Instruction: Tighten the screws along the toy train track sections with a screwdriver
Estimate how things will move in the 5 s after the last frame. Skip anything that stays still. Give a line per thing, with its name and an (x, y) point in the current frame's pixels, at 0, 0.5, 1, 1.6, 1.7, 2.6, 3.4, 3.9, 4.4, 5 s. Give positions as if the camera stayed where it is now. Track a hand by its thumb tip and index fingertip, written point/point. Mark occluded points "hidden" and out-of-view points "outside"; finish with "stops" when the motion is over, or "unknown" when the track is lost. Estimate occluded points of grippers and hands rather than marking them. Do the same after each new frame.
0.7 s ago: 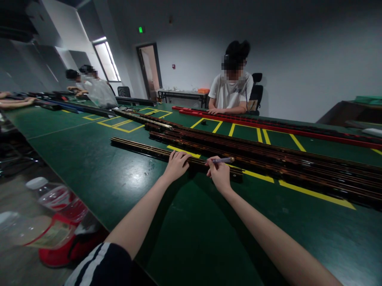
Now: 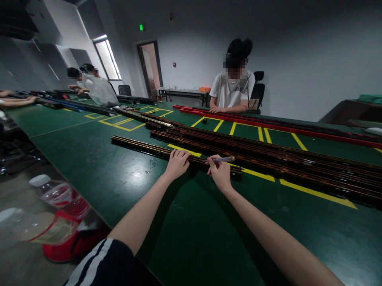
short black track section with gold rails: (171, 155) (168, 154) (168, 154) (168, 154) (168, 154) (164, 154) (164, 153) (163, 153) (160, 153) (158, 152)

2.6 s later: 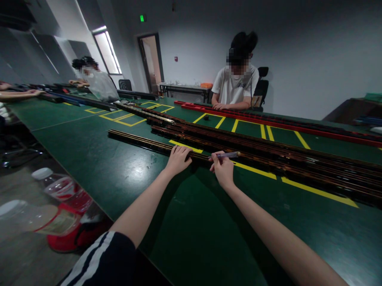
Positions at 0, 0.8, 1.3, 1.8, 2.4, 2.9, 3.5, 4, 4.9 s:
short black track section with gold rails: (165, 149) (165, 149) (164, 149) (162, 148) (159, 148) stops

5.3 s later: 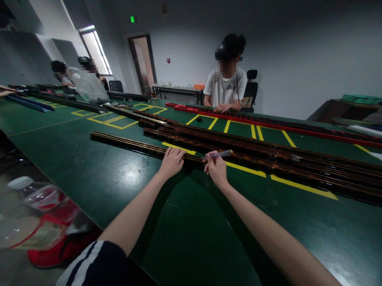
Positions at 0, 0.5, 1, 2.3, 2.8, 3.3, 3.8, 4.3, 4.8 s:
clear-handled screwdriver: (218, 155) (219, 156) (219, 155) (220, 155) (220, 155) (224, 155) (226, 155) (219, 161) (204, 172)
right hand: (206, 153)/(206, 158) (207, 153)/(207, 158) (206, 153)/(207, 159) (207, 153)/(207, 159) (208, 153)/(208, 159) (211, 152)/(211, 158) (214, 152)/(214, 158) (211, 154)/(210, 156) (198, 163)/(195, 161)

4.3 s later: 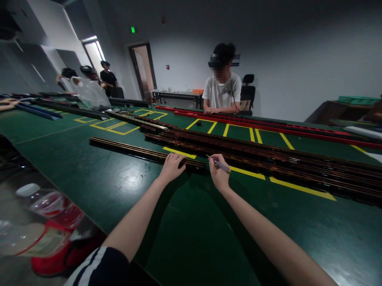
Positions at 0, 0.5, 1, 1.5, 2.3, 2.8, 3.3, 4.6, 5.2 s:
clear-handled screwdriver: (219, 164) (205, 175) (202, 175) (204, 171) (201, 173) stops
short black track section with gold rails: (144, 153) (147, 155) (150, 157) (153, 156) (166, 163) (172, 164) (177, 165) (185, 168) (191, 170)
left hand: (183, 164)/(186, 158) (185, 167)/(189, 161) (184, 168)/(190, 161) (170, 163)/(176, 156) (184, 169)/(191, 161) (170, 164)/(176, 159) (175, 166)/(181, 161) (169, 165)/(179, 161) (175, 167)/(186, 163)
right hand: (211, 158)/(210, 160) (199, 167)/(196, 165) (200, 170)/(198, 171) (207, 171)/(203, 168) (200, 171)/(199, 168) (206, 171)/(200, 167) (199, 171)/(198, 167) (195, 171)/(199, 170) (195, 171)/(200, 170)

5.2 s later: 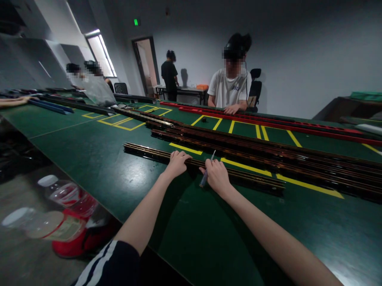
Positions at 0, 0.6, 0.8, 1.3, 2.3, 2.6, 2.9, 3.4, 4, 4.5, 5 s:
clear-handled screwdriver: (207, 171) (210, 173) (209, 173) (211, 177) (222, 190) (218, 192) (218, 192) (234, 202) (251, 205) (270, 215) (242, 205)
short black track section with gold rails: (197, 166) (200, 167) (199, 167) (199, 168) (208, 179) (206, 179) (208, 180) (222, 186) (230, 190) (248, 201) (246, 199)
left hand: (182, 163)/(192, 159) (184, 163)/(193, 160) (185, 163)/(193, 160) (187, 166)/(196, 163) (194, 178)/(202, 172) (192, 176)/(201, 171) (193, 175)/(202, 171) (202, 179)/(212, 173) (204, 180)/(208, 171) (198, 179)/(198, 170) (204, 182)/(205, 174)
right hand: (201, 167)/(206, 166) (202, 168)/(208, 167) (202, 169)/(208, 167) (205, 171)/(210, 172) (223, 185)/(218, 185) (221, 188)/(213, 186) (222, 188)/(214, 184) (238, 198)/(227, 191) (259, 207)/(247, 199) (279, 219)/(268, 212) (234, 197)/(238, 195)

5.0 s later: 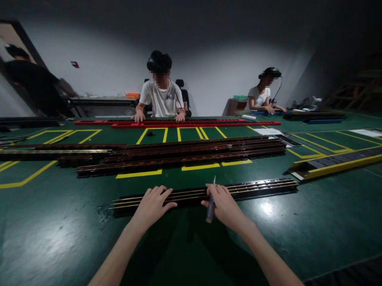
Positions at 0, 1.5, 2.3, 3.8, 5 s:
clear-handled screwdriver: (212, 202) (209, 201) (212, 198) (141, 182) (140, 186)
short black track section with gold rails: (212, 195) (215, 197) (217, 197) (202, 199) (204, 198)
left hand: (174, 201)/(172, 191) (125, 183)/(125, 194) (124, 186)/(128, 194) (125, 190)/(123, 200) (125, 191)/(126, 200)
right hand: (204, 199)/(206, 196) (200, 199)/(205, 196) (200, 196)/(206, 194) (126, 186)/(133, 188) (130, 189)/(130, 192)

